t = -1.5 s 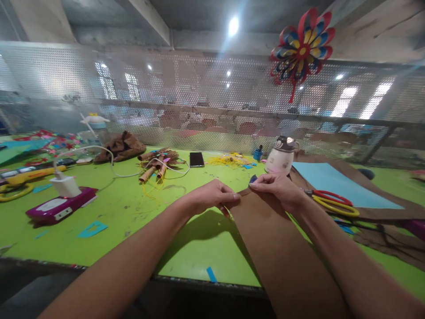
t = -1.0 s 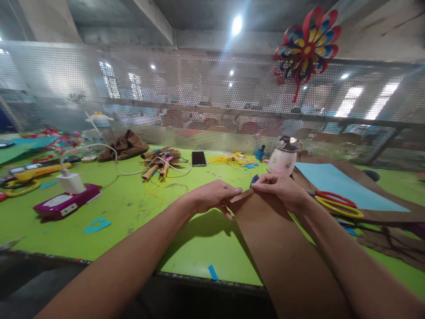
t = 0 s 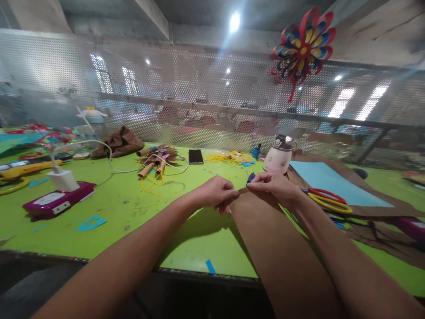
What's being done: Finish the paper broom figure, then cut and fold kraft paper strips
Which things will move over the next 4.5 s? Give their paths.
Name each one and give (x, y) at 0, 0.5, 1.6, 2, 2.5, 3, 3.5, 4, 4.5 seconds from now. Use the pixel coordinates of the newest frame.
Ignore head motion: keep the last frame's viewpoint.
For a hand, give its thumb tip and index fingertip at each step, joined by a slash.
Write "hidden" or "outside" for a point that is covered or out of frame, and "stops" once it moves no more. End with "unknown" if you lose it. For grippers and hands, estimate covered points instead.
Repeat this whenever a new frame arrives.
brown kraft paper strip: (282, 257) (261, 259) (251, 282) (252, 267) (243, 302) (254, 313) outside outside outside
left hand: (241, 194)/(231, 203) (232, 187)/(224, 193) (242, 195)/(230, 203) (245, 195)/(236, 202) (237, 205)/(229, 214) (231, 215)/(232, 214) (271, 251)/(277, 230) (276, 266)/(272, 242) (271, 258)/(267, 249)
right hand: (250, 187)/(254, 189) (251, 184)/(253, 188) (241, 196)/(243, 199) (249, 194)/(253, 198) (264, 211)/(261, 212) (286, 226)/(263, 196) (321, 250)/(294, 218) (335, 278)/(312, 229) (296, 263)/(278, 241)

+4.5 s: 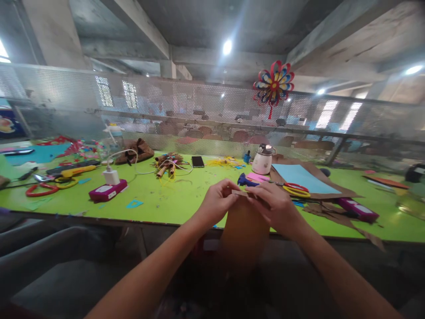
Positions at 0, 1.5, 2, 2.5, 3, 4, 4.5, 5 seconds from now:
brown kraft paper strip: (244, 235) (268, 261) (264, 274) (261, 273) (261, 264) (265, 273) (258, 276) (261, 272)
left hand: (241, 197)/(240, 195) (259, 231)/(268, 234) (257, 226)/(260, 235) (254, 224)/(256, 233) (249, 224)/(250, 236) (255, 233)/(257, 245) (253, 231)/(253, 240) (253, 228)/(251, 236)
right hand: (252, 199)/(245, 193) (260, 222)/(267, 235) (255, 222)/(261, 233) (254, 220)/(260, 235) (265, 233)/(270, 243) (263, 243)/(272, 252) (270, 242)/(272, 243) (270, 237)/(279, 242)

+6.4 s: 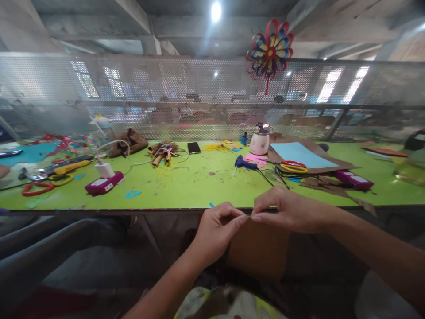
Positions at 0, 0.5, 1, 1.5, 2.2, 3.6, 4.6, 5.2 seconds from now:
brown kraft paper strip: (259, 251) (259, 251) (259, 249) (257, 248) (259, 251) (258, 249) (255, 256) (259, 261)
right hand: (256, 218)/(261, 227) (257, 218)/(259, 224) (261, 216)/(269, 225) (258, 214)/(269, 225) (259, 216)/(262, 224) (258, 212)/(259, 217) (256, 214)/(260, 219) (258, 223)/(260, 227)

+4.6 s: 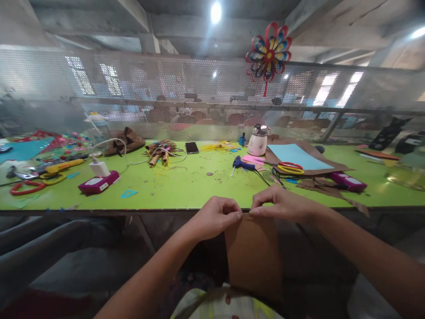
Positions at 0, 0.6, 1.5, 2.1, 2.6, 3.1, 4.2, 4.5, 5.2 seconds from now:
brown kraft paper strip: (254, 257) (257, 263) (254, 260) (249, 231) (249, 224) (249, 223) (253, 216) (265, 225) (248, 231)
left hand: (245, 217)/(243, 224) (246, 226)/(243, 233) (240, 226)/(235, 235) (232, 211)/(225, 219) (231, 208)/(224, 212) (229, 209)/(223, 215) (228, 194)/(225, 198) (249, 199)/(248, 201) (230, 188)/(232, 190)
right hand: (255, 215)/(258, 220) (257, 224)/(259, 228) (253, 221)/(252, 225) (254, 207)/(260, 208) (253, 196)/(258, 200) (254, 199)/(258, 202) (271, 191)/(258, 195) (259, 207)/(247, 203) (241, 185)/(237, 190)

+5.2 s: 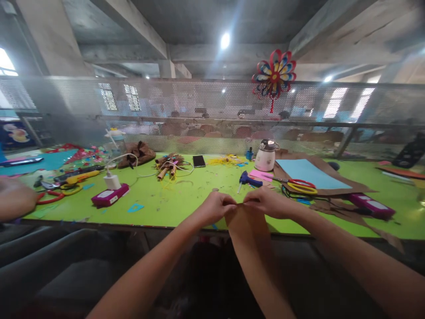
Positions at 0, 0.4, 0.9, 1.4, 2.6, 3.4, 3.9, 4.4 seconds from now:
brown kraft paper strip: (256, 259) (244, 244) (224, 258) (223, 256) (224, 255) (222, 264) (224, 245) (221, 229)
left hand: (237, 208)/(238, 210) (227, 188)/(224, 188) (219, 197)/(217, 197) (218, 198)/(218, 198) (212, 198)/(214, 200) (212, 200)/(213, 200) (226, 189)/(215, 197) (222, 184)/(216, 191)
right hand: (247, 205)/(244, 210) (229, 185)/(233, 188) (230, 196)/(230, 199) (224, 196)/(225, 199) (230, 198)/(232, 200) (229, 203)/(229, 203) (235, 194)/(232, 197) (228, 180)/(229, 190)

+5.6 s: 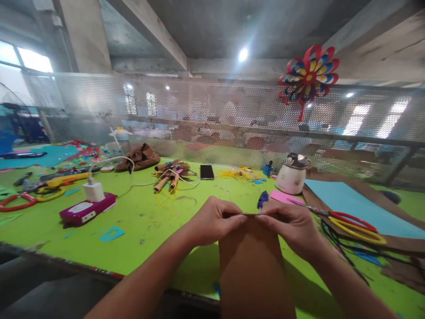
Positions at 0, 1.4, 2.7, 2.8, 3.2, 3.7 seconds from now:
brown kraft paper strip: (254, 270) (259, 295) (260, 305) (266, 309) (269, 306) (274, 309)
left hand: (245, 220)/(242, 232) (243, 215)/(237, 224) (248, 221)/(243, 225) (249, 222)/(242, 226) (246, 221)/(236, 228) (243, 220)/(231, 228)
right hand: (260, 218)/(259, 223) (256, 214)/(258, 222) (248, 219)/(249, 224) (249, 217)/(249, 222) (256, 212)/(256, 221) (259, 212)/(263, 224)

